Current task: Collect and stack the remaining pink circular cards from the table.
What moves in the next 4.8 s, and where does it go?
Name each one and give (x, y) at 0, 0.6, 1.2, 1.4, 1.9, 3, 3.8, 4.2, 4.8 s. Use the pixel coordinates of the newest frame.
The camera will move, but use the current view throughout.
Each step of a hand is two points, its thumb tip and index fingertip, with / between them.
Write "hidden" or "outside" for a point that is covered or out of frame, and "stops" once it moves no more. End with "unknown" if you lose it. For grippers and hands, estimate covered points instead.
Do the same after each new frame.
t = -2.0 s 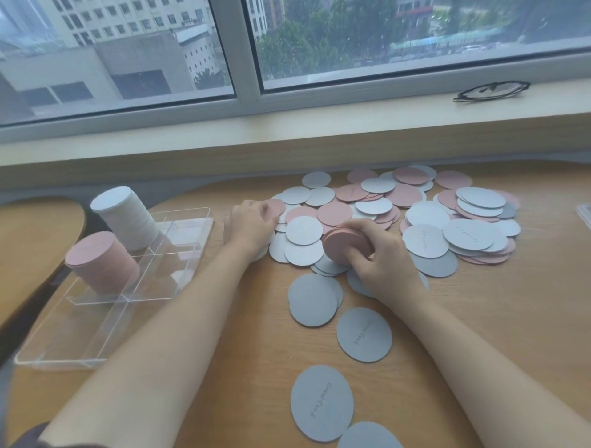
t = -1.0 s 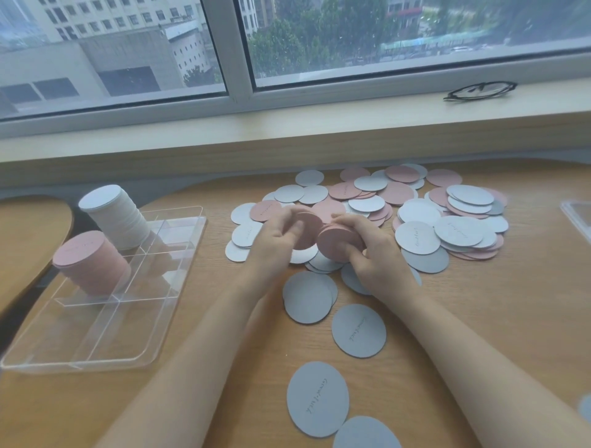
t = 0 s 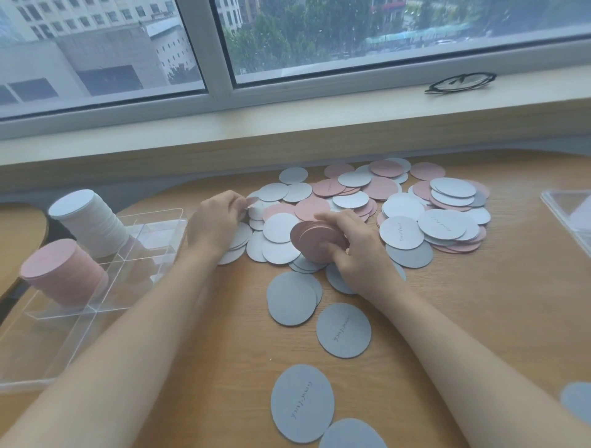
pink round card: (248, 202) (301, 231) hidden hidden hidden hidden hidden hidden hidden
pink round card: (279, 212) (279, 212) (283, 217) (282, 220) (263, 217) (283, 230) (284, 224) hidden hidden
white round card: (281, 227) (281, 227) (281, 227) (280, 247) (270, 240) (274, 241) hidden hidden hidden
white round card: (281, 251) (281, 251) (281, 251) (278, 270) (277, 273) (277, 273) (277, 273) hidden hidden
left hand: (238, 197)/(242, 205) (301, 218)/(309, 233) (279, 225)/(274, 211) (272, 233)/(272, 218) (250, 222)/(251, 212) (285, 236)/(269, 216) (268, 230)/(278, 219) (311, 250)/(313, 218) (295, 251)/(303, 241)
right hand: (329, 245)/(317, 215) (328, 243)/(329, 214) (326, 245)/(322, 220) (326, 245)/(321, 219) (326, 246)/(319, 220) (327, 245)/(323, 223) (327, 246)/(321, 222) (327, 241)/(321, 206) (320, 220)/(331, 205)

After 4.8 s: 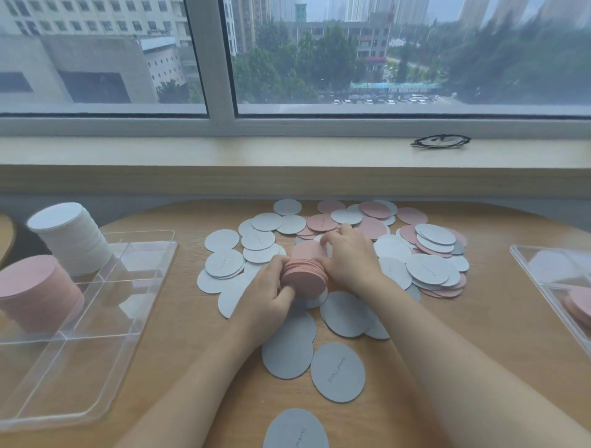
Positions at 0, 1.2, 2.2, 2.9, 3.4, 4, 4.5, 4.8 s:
pink round card: (321, 222) (309, 227) (303, 250) hidden hidden hidden hidden hidden
pink round card: hidden hidden (312, 230) (319, 233) (310, 246) hidden hidden hidden
pink round card: hidden hidden hidden hidden (323, 221) (329, 222) (331, 218) (313, 233)
left hand: (290, 286)/(299, 276) (283, 281)/(291, 263) (283, 279)/(291, 253) (290, 278)/(297, 253) (287, 276)/(288, 240) (292, 279)/(294, 255) (291, 280)/(294, 257) (292, 281)/(292, 244)
right hand: (314, 255)/(324, 240) (303, 236)/(308, 224) (322, 242)/(314, 243) (317, 241)/(336, 227) (327, 243)/(323, 239) (329, 228)/(334, 221) (344, 215)/(342, 215) (332, 249)/(325, 242)

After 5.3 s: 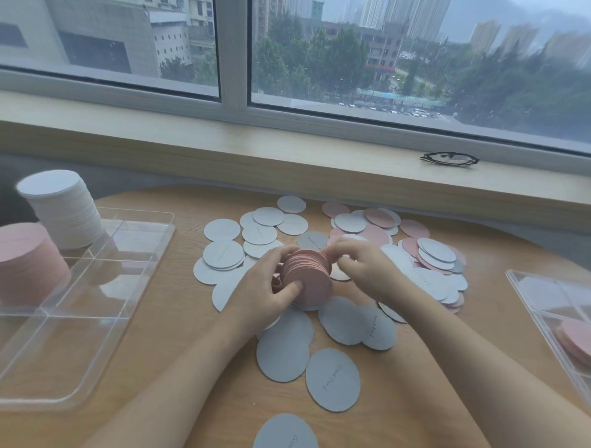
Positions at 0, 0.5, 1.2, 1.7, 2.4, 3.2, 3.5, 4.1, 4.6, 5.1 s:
few pink round cards: (338, 236) (339, 240) (354, 252) (356, 238) (345, 249) (328, 259) (318, 259) hidden hidden hidden
pink round card: hidden hidden hidden hidden (362, 293) (362, 293) (362, 293) (362, 293) (362, 293) (355, 281)
white round card: (340, 270) (340, 270) (350, 277) (352, 280) (351, 283) (345, 284) (347, 283) (342, 276) (383, 311) (383, 311)
left hand: (298, 282)/(301, 250) (299, 284)/(300, 254) (302, 289)/(305, 260) (300, 292)/(309, 262) (303, 294)/(307, 260) (294, 294)/(304, 247) (295, 293)/(307, 266) (298, 298)/(314, 260) (297, 295)/(315, 257) (299, 298)/(309, 252)
right hand: (341, 260)/(315, 259) (342, 238)/(333, 235) (357, 246)/(360, 240) (367, 240)/(377, 234) (353, 236)/(348, 251) (338, 257)/(330, 253) (354, 270)/(333, 250) (352, 276)/(338, 247) (367, 270)/(357, 263) (346, 267)/(350, 258)

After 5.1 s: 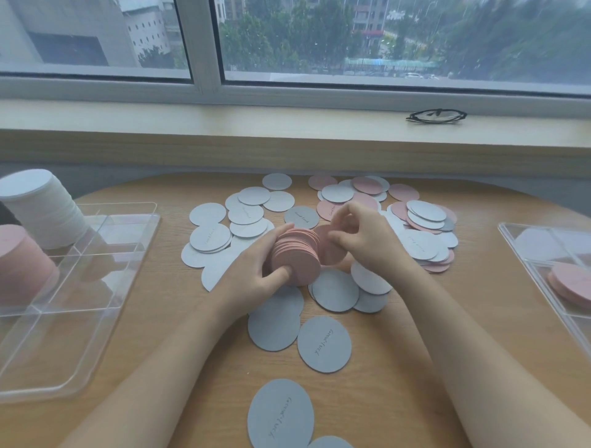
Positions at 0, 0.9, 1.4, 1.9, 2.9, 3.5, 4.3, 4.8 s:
stack of pink round cards: (295, 258) (300, 258) (298, 260) (297, 258) (291, 254) (294, 254) (289, 252) (316, 263)
pink round card: (322, 182) (322, 182) (322, 182) (322, 182) (322, 182) (322, 182) (300, 182) (343, 245)
left hand: (287, 271)/(293, 225) (294, 280)/(297, 225) (291, 279)/(297, 228) (290, 280)/(298, 228) (295, 277)/(284, 211) (302, 268)/(290, 235) (298, 267)/(287, 231) (318, 281)/(308, 236)
right hand: (333, 237)/(335, 227) (305, 237)/(298, 226) (321, 215)/(343, 203) (345, 216)/(347, 214) (292, 249)/(290, 218) (324, 198)/(327, 191) (313, 168)/(308, 173) (364, 239)/(348, 234)

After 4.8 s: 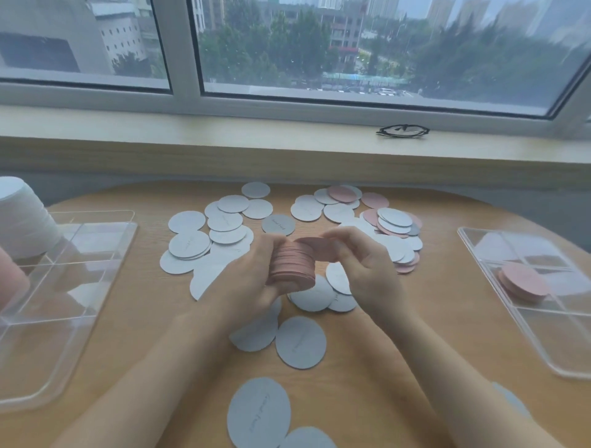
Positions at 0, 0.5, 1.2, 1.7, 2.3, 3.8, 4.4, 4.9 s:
stack of pink round cards: (293, 266) (294, 279) (290, 278) (290, 275) (290, 277) (291, 275) (292, 279) (292, 280)
white round card: (341, 277) (341, 277) (342, 276) (315, 315) (316, 326) stops
left hand: (295, 283)/(285, 240) (306, 298)/(288, 242) (300, 297)/(285, 252) (302, 295)/(284, 253) (298, 297)/(285, 253) (304, 295)/(277, 233) (300, 301)/(286, 247) (301, 302)/(286, 246)
right hand: (336, 243)/(321, 238) (295, 291)/(294, 248) (336, 265)/(347, 244) (310, 287)/(296, 276) (336, 247)/(330, 241) (290, 284)/(289, 244) (344, 252)/(355, 245) (364, 235)/(363, 246)

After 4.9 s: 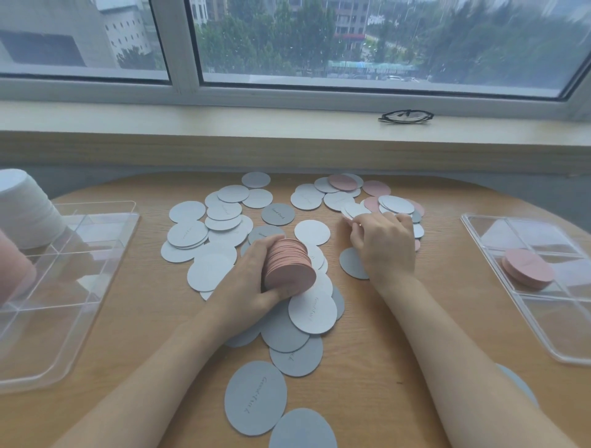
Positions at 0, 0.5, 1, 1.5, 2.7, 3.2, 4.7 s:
pink round card: (354, 225) (301, 239) (302, 244) hidden hidden hidden hidden
pink round card: (401, 252) (401, 252) (401, 252) (401, 252) (405, 243) (398, 246) (314, 249)
left hand: (297, 288)/(283, 234) (296, 289)/(284, 227) (298, 287)/(279, 228) (298, 285)/(277, 223) (297, 286)/(281, 234) (296, 286)/(282, 234) (296, 294)/(290, 231)
right hand: (362, 222)/(362, 233) (321, 239)/(318, 231) (324, 242)/(311, 230) (301, 252)/(295, 226) (400, 242)/(418, 234) (374, 250)/(401, 234) (320, 255)/(316, 241)

